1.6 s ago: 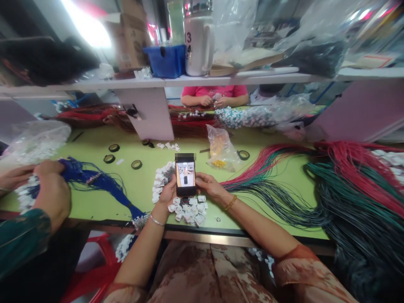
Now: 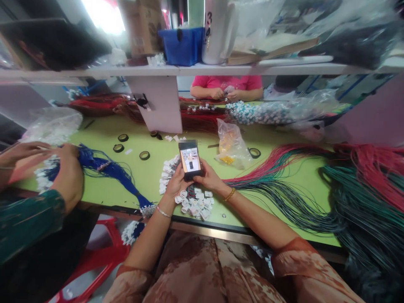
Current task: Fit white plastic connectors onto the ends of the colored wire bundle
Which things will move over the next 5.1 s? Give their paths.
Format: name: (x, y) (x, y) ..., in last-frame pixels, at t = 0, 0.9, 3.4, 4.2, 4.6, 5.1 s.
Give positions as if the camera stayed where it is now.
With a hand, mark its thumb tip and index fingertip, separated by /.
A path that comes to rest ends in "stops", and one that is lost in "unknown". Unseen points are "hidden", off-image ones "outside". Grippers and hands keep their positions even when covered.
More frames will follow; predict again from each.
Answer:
bunch of colored wires with white connectors: hidden hidden (185, 186) (185, 177) (188, 171) (189, 173)
left hand: (186, 168)/(185, 158) (184, 167)/(183, 158) (159, 181)/(174, 182) (173, 171)/(180, 166) (198, 171)/(189, 163) (195, 172)/(190, 166)
right hand: (191, 179)/(192, 157) (190, 177)/(192, 161) (225, 121)/(220, 118) (186, 184)/(191, 186) (212, 164)/(209, 165) (207, 163)/(209, 166)

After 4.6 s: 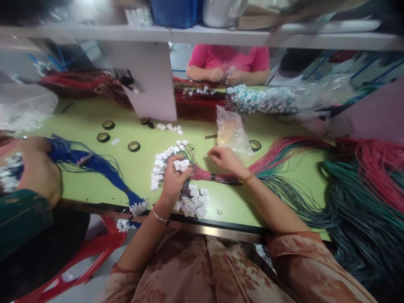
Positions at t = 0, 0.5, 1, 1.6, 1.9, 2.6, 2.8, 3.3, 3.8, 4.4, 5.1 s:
bunch of colored wires with white connectors: (182, 167) (183, 169) (184, 171) (180, 170) (181, 171) (181, 173) (181, 173) (181, 173) (178, 174) (190, 176) (191, 177)
left hand: (193, 169)/(183, 159) (189, 169)/(184, 162) (194, 172)/(184, 166) (189, 170)/(183, 166) (191, 173)/(181, 166) (193, 173)/(180, 166) (193, 173)/(180, 166) (194, 173)/(181, 166) (192, 172)/(179, 166) (201, 178)/(190, 173) (201, 175)/(194, 176)
right hand: (208, 159)/(205, 159) (204, 157)/(205, 161) (197, 163)/(196, 162) (194, 164)/(193, 165) (194, 167)/(191, 166) (196, 169)/(191, 163) (196, 168)/(193, 160) (196, 168)/(193, 161) (191, 179)/(182, 168) (236, 160)/(234, 159) (221, 151)/(219, 153)

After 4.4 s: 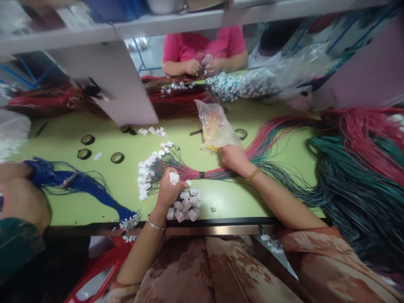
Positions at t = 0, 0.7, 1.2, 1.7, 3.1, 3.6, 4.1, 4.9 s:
bunch of colored wires with white connectors: (177, 179) (178, 180) (177, 180) (172, 180) (170, 179) (169, 180) (165, 179) (169, 183)
left hand: (187, 180)/(176, 177) (187, 177)/(181, 179) (187, 180)/(185, 175) (181, 177)/(180, 173) (177, 177)/(178, 171) (178, 179)/(177, 171) (176, 175)/(174, 172) (169, 174)/(172, 185)
right hand: (223, 153)/(222, 152) (207, 147)/(206, 149) (193, 157)/(193, 158) (196, 157)/(193, 158) (179, 171)/(178, 170) (179, 174)/(177, 173) (177, 181)/(168, 174) (183, 160)/(183, 157)

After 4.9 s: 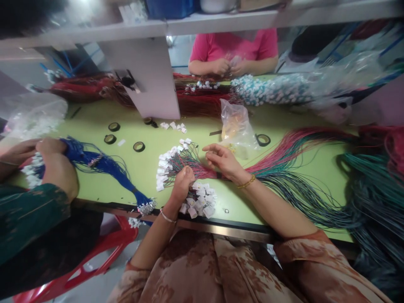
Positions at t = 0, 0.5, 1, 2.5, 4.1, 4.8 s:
bunch of colored wires with white connectors: (189, 175) (193, 172) (195, 174) (184, 173) (177, 159) (183, 165)
left hand: (191, 166)/(190, 178) (200, 172)/(197, 166) (196, 171)/(196, 169) (188, 187)/(189, 182) (183, 161)/(177, 160) (189, 157)/(187, 153)
right hand: (205, 155)/(205, 152) (201, 166)/(198, 167) (200, 168)/(199, 170) (196, 159)/(191, 162) (186, 193)/(183, 194) (199, 158)/(199, 156)

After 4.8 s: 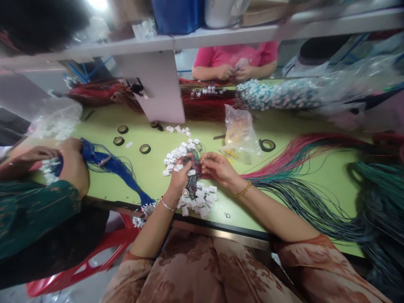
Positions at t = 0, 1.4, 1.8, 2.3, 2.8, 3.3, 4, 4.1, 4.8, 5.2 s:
left hand: (192, 161)/(190, 156) (195, 176)/(190, 171) (195, 176)/(192, 171) (194, 177)/(192, 171) (195, 173)/(194, 169) (195, 173)/(194, 168) (195, 173)/(196, 169) (195, 173)/(195, 169) (195, 169)/(195, 170) (196, 164)/(195, 167)
right hand: (201, 162)/(202, 160) (197, 168)/(195, 170) (196, 170)/(195, 171) (196, 171)/(194, 174) (196, 174)/(184, 168) (198, 169)/(193, 168) (197, 168)/(197, 167) (196, 169)/(196, 168) (201, 171)/(195, 168) (228, 163)/(228, 165)

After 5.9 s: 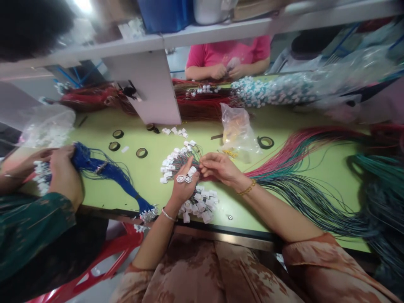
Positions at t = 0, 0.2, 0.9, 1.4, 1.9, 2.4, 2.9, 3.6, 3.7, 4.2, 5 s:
left hand: (197, 172)/(194, 157) (194, 171)/(195, 159) (195, 175)/(188, 168) (194, 173)/(192, 171) (179, 167)/(186, 170) (195, 174)/(196, 165) (185, 171)/(191, 170) (187, 172)/(188, 168) (187, 172)/(190, 168) (187, 172)/(193, 165) (194, 170)/(191, 162)
right hand: (201, 163)/(201, 162) (198, 165)/(197, 163) (196, 171)/(195, 169) (196, 176)/(190, 171) (214, 148)/(214, 148) (199, 156)/(202, 156) (193, 167)/(194, 166) (195, 169)/(192, 173) (196, 170)/(192, 173) (195, 171)/(194, 174) (219, 160)/(219, 161)

